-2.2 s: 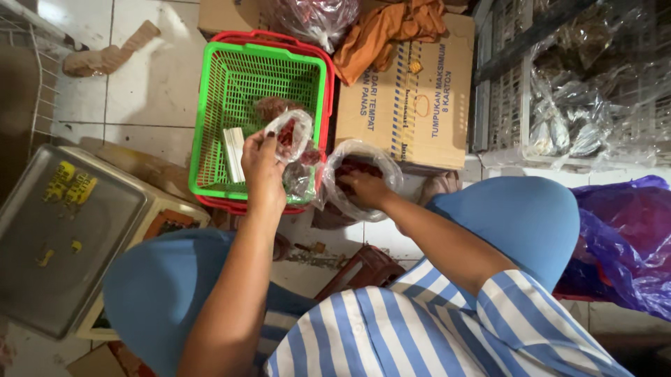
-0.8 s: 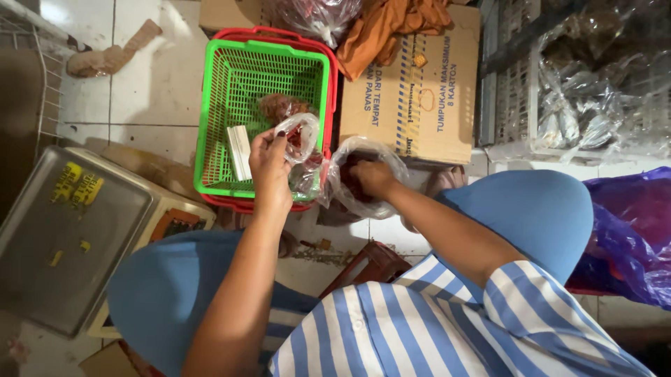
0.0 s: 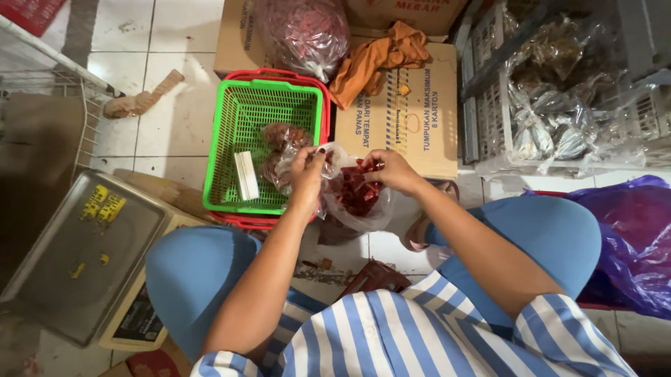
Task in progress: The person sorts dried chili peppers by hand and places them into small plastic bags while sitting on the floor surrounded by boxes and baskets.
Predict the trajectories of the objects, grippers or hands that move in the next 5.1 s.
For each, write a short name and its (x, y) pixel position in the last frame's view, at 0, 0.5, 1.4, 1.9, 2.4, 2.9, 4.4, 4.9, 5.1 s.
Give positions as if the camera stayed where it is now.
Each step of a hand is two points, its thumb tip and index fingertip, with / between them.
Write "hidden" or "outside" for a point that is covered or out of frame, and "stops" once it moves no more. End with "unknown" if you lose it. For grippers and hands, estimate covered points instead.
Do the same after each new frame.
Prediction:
small clear plastic bag of chilies: (329, 162) (347, 178) (350, 180) (351, 182) (352, 178) (350, 176) (307, 149) stops
left hand: (323, 153)/(324, 150) (349, 169)/(350, 164) (355, 183)/(358, 172) (349, 178)/(348, 170) (342, 174)/(342, 165) (341, 172)/(341, 166) (288, 148)/(290, 148) (294, 149)/(295, 149) (295, 149)/(296, 150)
right hand: (366, 179)/(365, 169) (367, 185)/(364, 175) (361, 184)/(359, 181) (363, 186)/(350, 169) (369, 170)/(360, 165) (361, 171)/(366, 169) (359, 210)/(351, 191) (359, 209)/(350, 190) (361, 212)/(354, 196)

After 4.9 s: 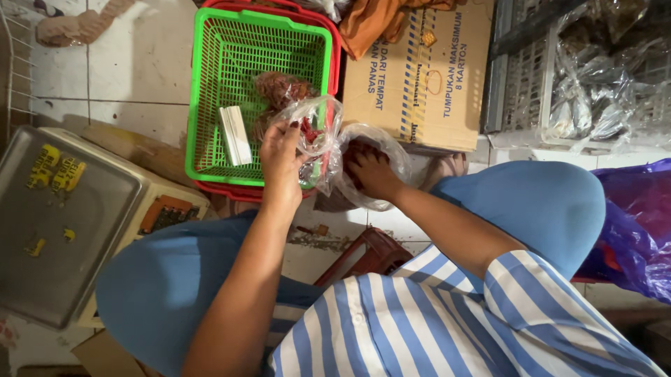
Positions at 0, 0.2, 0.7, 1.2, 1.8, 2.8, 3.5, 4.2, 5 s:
small clear plastic bag of chilies: (312, 128) (313, 127) (314, 129) (315, 128) (316, 129) (346, 149) (357, 158) (364, 162) (336, 134)
handful of dried red chilies: hidden hidden hidden hidden (358, 157) (370, 166) (370, 159) hidden hidden
left hand: (294, 126)/(295, 125) (296, 126)/(297, 126) (299, 131)/(299, 128) (300, 131)/(301, 129) (304, 132)/(304, 129) (336, 139)/(338, 133) (349, 143)/(355, 139) (345, 144)/(348, 140) (311, 117)/(311, 113)
right hand: (358, 184)/(349, 163) (359, 187)/(353, 169) (357, 189)/(349, 171) (359, 188)/(350, 175) (363, 177)/(361, 172) (382, 174)/(382, 157) (375, 166)/(368, 148) (388, 151)/(379, 140) (385, 124)/(378, 124)

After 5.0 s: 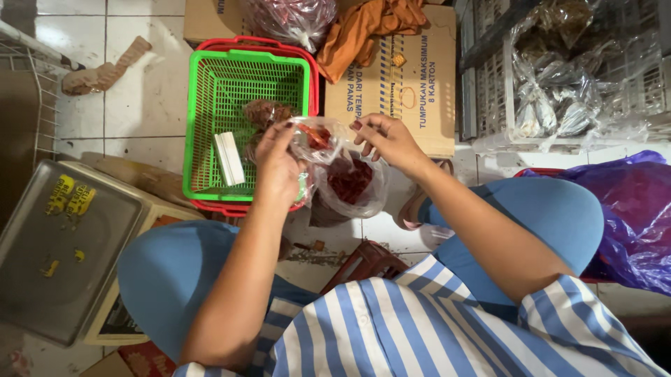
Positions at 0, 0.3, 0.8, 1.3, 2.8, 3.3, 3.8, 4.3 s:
small clear plastic bag of chilies: (315, 140) (289, 135) (288, 134) (284, 128) (256, 117) (264, 110) (269, 103) (274, 91)
large open plastic bag of dried chilies: (351, 185) (350, 183) (352, 188) (347, 208) (334, 98) (373, 106) (340, 97) (312, 88)
left hand: (290, 126)/(291, 124) (261, 127)/(259, 121) (259, 126)/(257, 122) (255, 121)/(252, 118) (225, 116)/(223, 111) (228, 108)/(221, 103) (240, 95)/(239, 91) (250, 87)/(248, 82)
right hand: (360, 129)/(355, 130) (366, 178)/(380, 163) (373, 183)/(374, 181) (372, 194)/(370, 193) (333, 140)/(329, 132) (375, 120)/(365, 104) (356, 145)/(341, 141) (339, 151)/(328, 141)

